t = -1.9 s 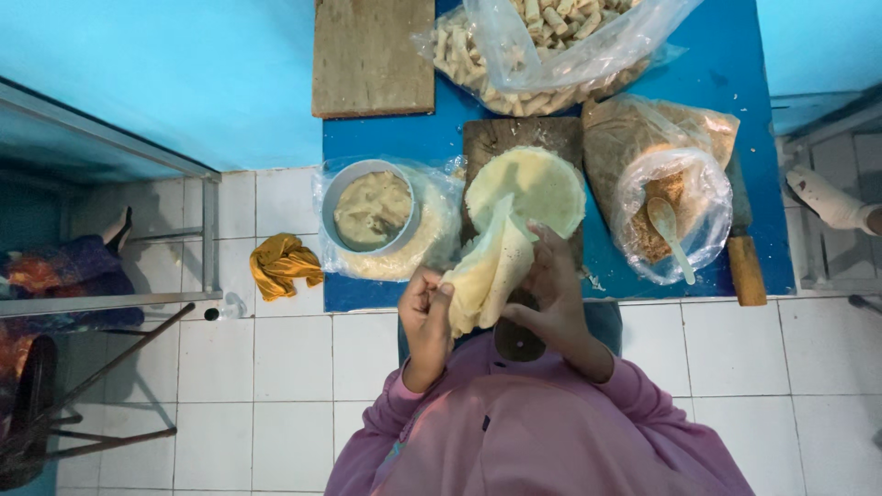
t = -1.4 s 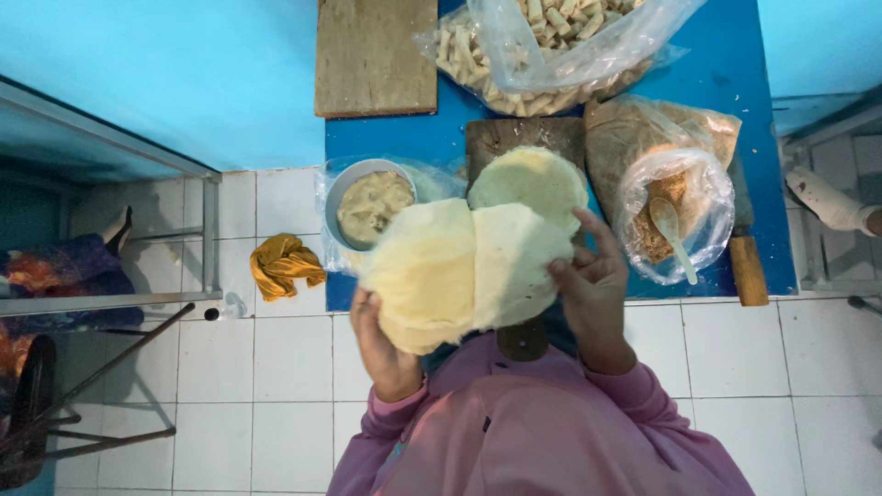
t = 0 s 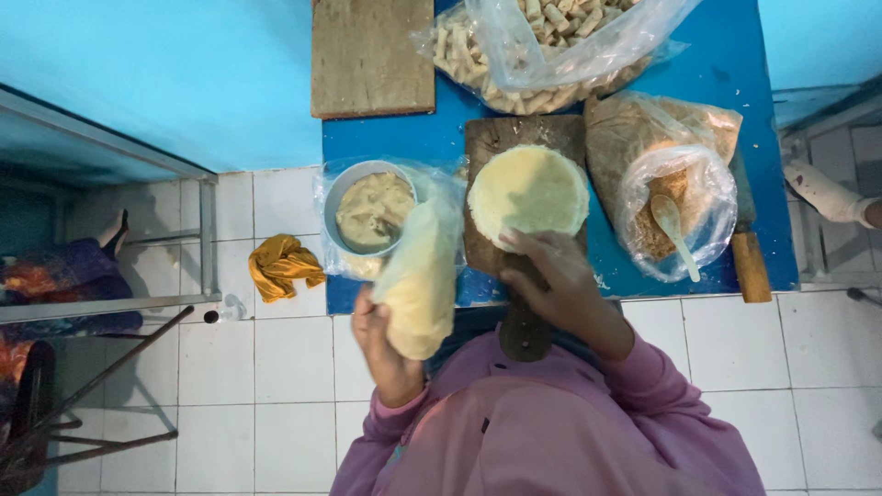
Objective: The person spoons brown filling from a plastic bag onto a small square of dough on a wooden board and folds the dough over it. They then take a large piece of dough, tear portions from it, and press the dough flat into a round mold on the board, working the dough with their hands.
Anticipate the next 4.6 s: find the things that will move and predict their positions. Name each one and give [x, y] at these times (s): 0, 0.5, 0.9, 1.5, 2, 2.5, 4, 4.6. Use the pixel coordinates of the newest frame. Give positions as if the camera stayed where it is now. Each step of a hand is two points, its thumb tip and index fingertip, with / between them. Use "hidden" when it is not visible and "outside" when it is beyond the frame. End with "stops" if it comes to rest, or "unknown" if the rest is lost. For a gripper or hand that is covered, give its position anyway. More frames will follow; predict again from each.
bunch of thin pale yellow dough wrappers: [418, 280] [504, 247] [507, 243] [504, 245] [497, 254] [493, 258] [397, 300] [404, 296]
single thin round dough wrapper: hidden hidden hidden hidden hidden hidden [618, 130] [528, 195]
left hand: [382, 309]/[386, 286] [482, 270]/[490, 258] [486, 276]/[494, 261] [498, 285]/[492, 262] [493, 265]/[483, 263] [489, 270]/[480, 266] [375, 319]/[355, 287] [387, 312]/[366, 281]
right hand: [506, 274]/[510, 234] [501, 287]/[541, 239] [502, 285]/[545, 239] [524, 268]/[556, 225] [501, 266]/[524, 205] [493, 277]/[528, 201] [595, 190]/[597, 160] [514, 249]/[506, 216]

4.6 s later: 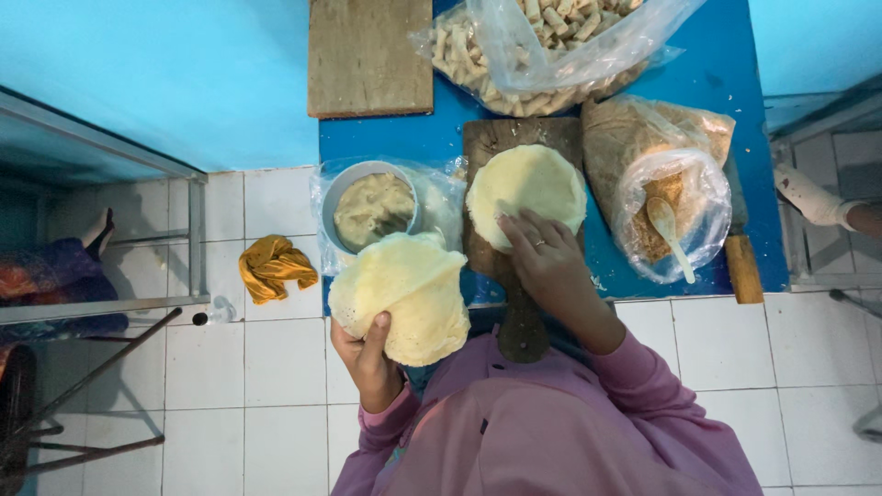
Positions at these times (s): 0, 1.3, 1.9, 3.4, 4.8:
bunch of thin pale yellow dough wrappers: [401, 298] [497, 268] [436, 300] [430, 291] [456, 276]
single thin round dough wrapper: hidden hidden [620, 206] [526, 200] [527, 200]
left hand: [383, 314]/[362, 282] [495, 307]/[480, 262] [395, 313]/[396, 275] [396, 307]/[396, 270] [439, 294]/[428, 255]
right hand: [511, 251]/[503, 218] [517, 289]/[533, 261] [665, 201]/[719, 178] [567, 203]/[604, 165] [499, 331]/[517, 270]

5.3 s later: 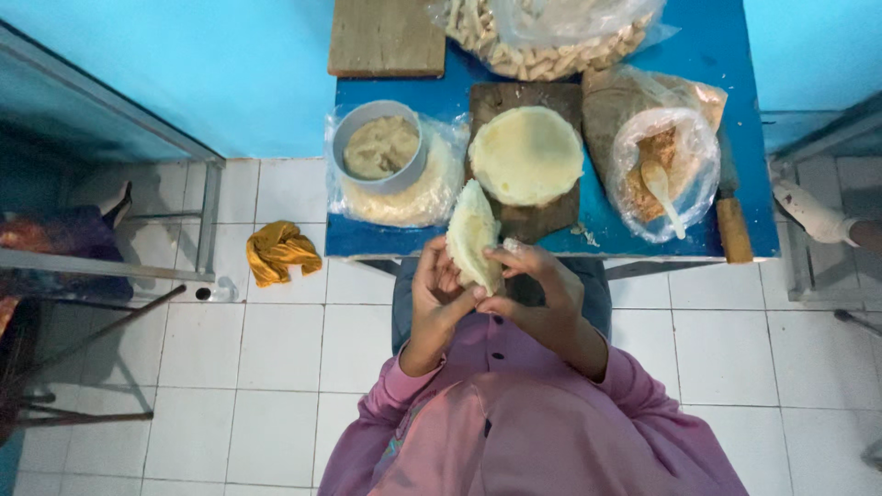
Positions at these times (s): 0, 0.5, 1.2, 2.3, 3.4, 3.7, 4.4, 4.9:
bunch of thin pale yellow dough wrappers: [474, 240] [480, 253] [490, 259] [431, 264] [376, 263] [401, 265] [411, 262] [461, 240]
single thin round dough wrapper: hidden hidden [503, 280] [514, 259] [526, 148] stops
left hand: [481, 285]/[460, 236] [489, 298]/[469, 256] [485, 284]/[475, 253] [404, 276]/[401, 239] [357, 283]/[345, 242] [383, 280]/[380, 252] [396, 277]/[390, 252] [448, 265]/[446, 238]
right hand: [482, 305]/[511, 248] [503, 292]/[523, 266] [519, 269]/[538, 231] [552, 252]/[568, 209] [535, 189]/[517, 160] [584, 150]/[594, 123] [580, 167]/[564, 139] [462, 293]/[478, 259]

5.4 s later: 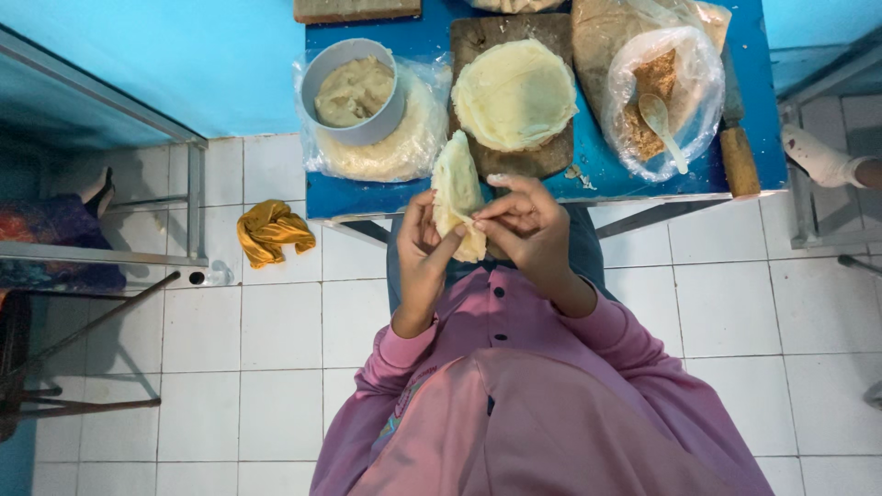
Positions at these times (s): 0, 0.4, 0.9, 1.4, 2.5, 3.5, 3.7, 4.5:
bunch of thin pale yellow dough wrappers: [459, 196] [459, 196] [460, 195] [458, 197] [460, 227] [375, 224] [336, 239] [330, 235]
single thin round dough wrapper: hidden hidden hidden [476, 214] [482, 219] [479, 212] [521, 218] [517, 89]
left hand: [463, 230]/[443, 190] [464, 227]/[445, 191] [475, 235]/[442, 190] [455, 231]/[436, 190] [447, 237]/[433, 225] [341, 240]/[334, 209] [302, 253]/[302, 217] [303, 252]/[292, 212]
right hand: [481, 225]/[495, 179] [485, 221]/[501, 176] [482, 228]/[491, 184] [494, 209]/[503, 166] [475, 220]/[495, 144] [514, 199]/[520, 150] [545, 195]/[555, 137] [517, 137]/[496, 108]

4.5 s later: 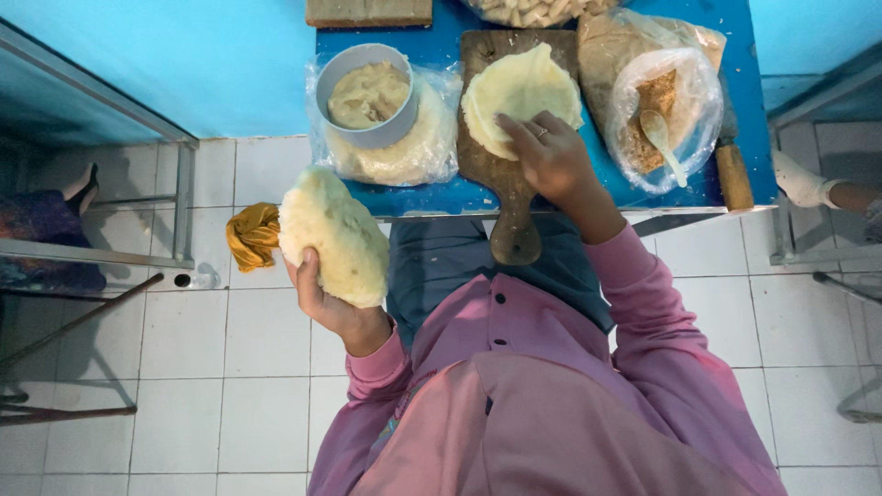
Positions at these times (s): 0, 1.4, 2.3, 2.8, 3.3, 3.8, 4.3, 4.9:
bunch of thin pale yellow dough wrappers: [333, 237] [341, 233] [342, 231] [344, 231] [365, 230] [365, 229] [422, 218] [446, 202]
left hand: [306, 253]/[295, 213] [314, 247]/[301, 213] [316, 243]/[302, 210] [320, 243]/[305, 211] [345, 238]/[334, 202] [345, 236]/[338, 201] [411, 225]/[402, 206] [436, 222]/[432, 198]
right hand: [519, 147]/[500, 118] [558, 133]/[549, 94] [558, 134]/[551, 102] [556, 130]/[561, 92] [482, 125]/[489, 78] [478, 121]/[481, 83] [443, 263]/[458, 198] [466, 231]/[483, 190]

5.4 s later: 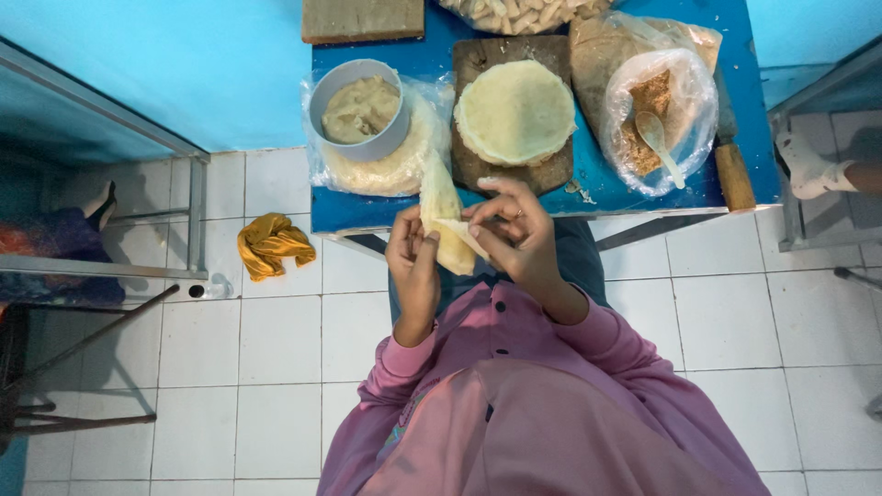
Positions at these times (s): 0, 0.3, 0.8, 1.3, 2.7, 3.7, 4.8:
bunch of thin pale yellow dough wrappers: [442, 215] [435, 219] [444, 223] [449, 242] [310, 265] [319, 260] [345, 255]
single thin round dough wrapper: [464, 236] [457, 236] [464, 242] [471, 250] [546, 229] [516, 114] [513, 115]
left hand: [435, 233]/[430, 209] [423, 232]/[420, 212] [443, 232]/[432, 219] [439, 247]/[434, 234] [278, 289]/[265, 244] [287, 281]/[273, 239] [323, 268]/[319, 245]
right hand: [477, 231]/[486, 185] [466, 234]/[479, 180] [466, 230]/[468, 187] [461, 239]/[472, 185] [528, 222]/[539, 160] [545, 121]/[532, 83] [515, 108]/[510, 62]

